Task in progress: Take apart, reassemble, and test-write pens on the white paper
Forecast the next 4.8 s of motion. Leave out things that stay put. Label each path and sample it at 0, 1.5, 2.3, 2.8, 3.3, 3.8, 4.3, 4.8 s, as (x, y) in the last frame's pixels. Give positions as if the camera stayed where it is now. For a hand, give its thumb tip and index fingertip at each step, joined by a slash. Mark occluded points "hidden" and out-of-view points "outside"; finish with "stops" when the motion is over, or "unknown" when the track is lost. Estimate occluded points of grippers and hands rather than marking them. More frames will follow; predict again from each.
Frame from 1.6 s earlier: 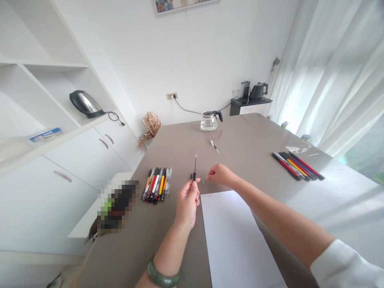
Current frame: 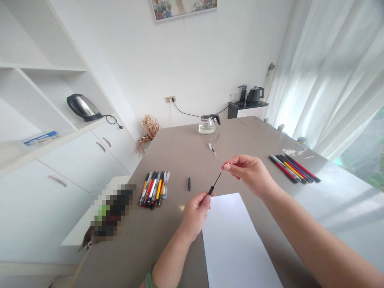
black pen barrel with refill: (211, 190) (211, 191) (184, 179) (177, 178) (201, 187) (208, 191) stops
black pen tip section: (190, 184) (190, 184) (190, 184) (191, 184) (234, 160) (235, 158) (231, 162) (221, 170)
small metal pen spring: (223, 168) (214, 180) (185, 162) (177, 161) (209, 169) (219, 174) (218, 176) hidden
left hand: (210, 197)/(215, 195) (211, 198)/(216, 196) (187, 186)/(190, 181) (180, 184)/(183, 179) (202, 193)/(205, 189) (208, 197)/(211, 192) stops
right hand: (226, 166)/(227, 168) (218, 175)/(218, 179) (210, 179)/(211, 182) (193, 184)/(195, 184) (238, 159)/(237, 158) (235, 160)/(236, 159) (232, 163)/(233, 162) (223, 171)/(225, 170)

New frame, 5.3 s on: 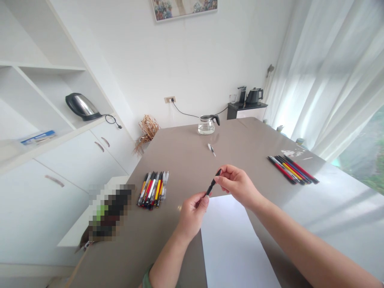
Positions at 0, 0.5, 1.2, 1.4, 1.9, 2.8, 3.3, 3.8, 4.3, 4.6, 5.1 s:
black pen tip section: (216, 177) (214, 180) (216, 185) (215, 185) stops
right hand: (218, 178)/(218, 177) (221, 171)/(213, 176) (217, 176)/(223, 185) (216, 178)/(214, 182) (217, 177)/(222, 185) (218, 176)/(214, 177) (218, 175)/(213, 178) (217, 176)/(213, 179) (218, 175)/(215, 181) (217, 177)/(214, 181) (216, 178)/(214, 184)

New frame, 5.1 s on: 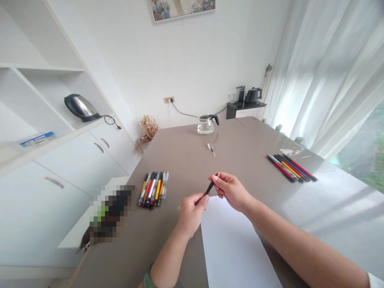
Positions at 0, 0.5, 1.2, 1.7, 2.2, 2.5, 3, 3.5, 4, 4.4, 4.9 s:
black pen barrel with refill: (206, 193) (189, 193) (228, 160) (257, 165) (256, 166) (257, 166) (253, 169) (228, 180) (236, 189) (232, 190) (231, 190)
black pen tip section: (212, 183) (175, 178) (207, 170) (244, 183) (244, 180) (244, 180) (242, 182) (207, 184) (216, 192) (215, 196) (215, 196)
left hand: (208, 197)/(211, 198) (190, 188)/(190, 189) (221, 212)/(226, 207) (234, 256)/(237, 232) (233, 254)/(238, 232) (233, 255)/(238, 233) (233, 254)/(239, 233) (223, 239)/(230, 223) (219, 238)/(220, 222) (218, 238)/(217, 224) (218, 238)/(220, 222)
right hand: (215, 177)/(214, 183) (204, 194)/(207, 200) (236, 159)/(234, 161) (268, 149)/(260, 158) (268, 150)/(259, 155) (268, 150)/(259, 156) (256, 150)/(251, 155) (220, 181)/(219, 181) (218, 193)/(214, 193) (216, 196)/(212, 198) (216, 195)/(213, 198)

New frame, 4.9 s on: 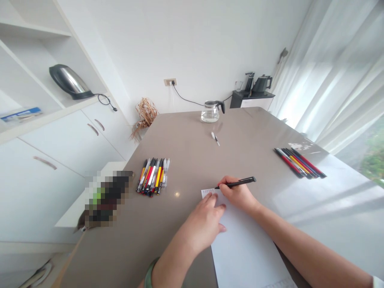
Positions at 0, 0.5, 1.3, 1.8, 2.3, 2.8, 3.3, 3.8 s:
black pen barrel with refill: (241, 182) (241, 182) (241, 181) (242, 182) (241, 181) (241, 181) (249, 178) (262, 166)
black pen tip section: (222, 186) (222, 187) (223, 187) (223, 187) (223, 188) (223, 188) (226, 184) (240, 177)
right hand: (224, 186)/(220, 188) (224, 187)/(219, 189) (225, 187)/(220, 189) (225, 187)/(220, 189) (225, 187)/(221, 191) (224, 187)/(220, 190) (228, 182)/(225, 184) (246, 168)/(243, 171)

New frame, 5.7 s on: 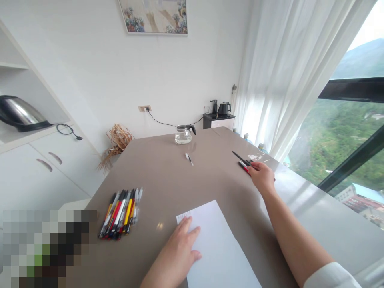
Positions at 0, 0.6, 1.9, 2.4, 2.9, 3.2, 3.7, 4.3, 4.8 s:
black pen barrel with refill: (247, 163) (247, 171) (247, 177) stops
black pen tip section: (236, 155) (240, 166) stops
translucent white pen: (138, 205) (138, 205) (138, 199) (179, 206) (189, 199) (191, 200) (193, 203) (188, 204) (187, 204)
left hand: (200, 255)/(201, 229) (199, 255)/(201, 229) (144, 206)/(142, 212) (189, 206)/(191, 206) (172, 206)/(175, 201) (174, 207)/(176, 203) (173, 207)/(176, 205) (172, 207)/(174, 198) (171, 206)/(173, 200)
right hand: (249, 167)/(250, 164) (252, 177)/(252, 177) (219, 223)/(220, 218) (200, 211)/(197, 208) (208, 189)/(200, 192) (209, 192)/(202, 194) (214, 194)/(202, 198) (203, 202)/(198, 206) (203, 201)/(200, 207)

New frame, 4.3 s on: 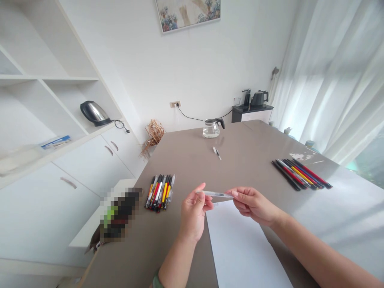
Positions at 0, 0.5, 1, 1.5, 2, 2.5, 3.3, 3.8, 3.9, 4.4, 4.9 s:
translucent white pen: (218, 194) (218, 194) (214, 195) (217, 193) (215, 193) (216, 192) (211, 196) (205, 196) (205, 196) (214, 204) (220, 211)
left hand: (203, 193)/(205, 186) (202, 193)/(204, 188) (199, 192)/(200, 189) (200, 190)/(202, 186) (196, 191)/(201, 187) (202, 192)/(203, 189) (203, 192)/(205, 192) (191, 187)/(192, 191) (191, 188)/(193, 191) (209, 194)/(211, 194) (222, 204)/(227, 211)
right hand: (235, 194)/(228, 198) (234, 194)/(230, 199) (230, 196)/(223, 198) (232, 193)/(225, 197) (232, 193)/(225, 198) (233, 192)/(227, 198) (228, 201)/(223, 207) (228, 207)/(228, 215) (231, 209)/(226, 211) (221, 214)/(222, 217) (230, 192)/(227, 194)

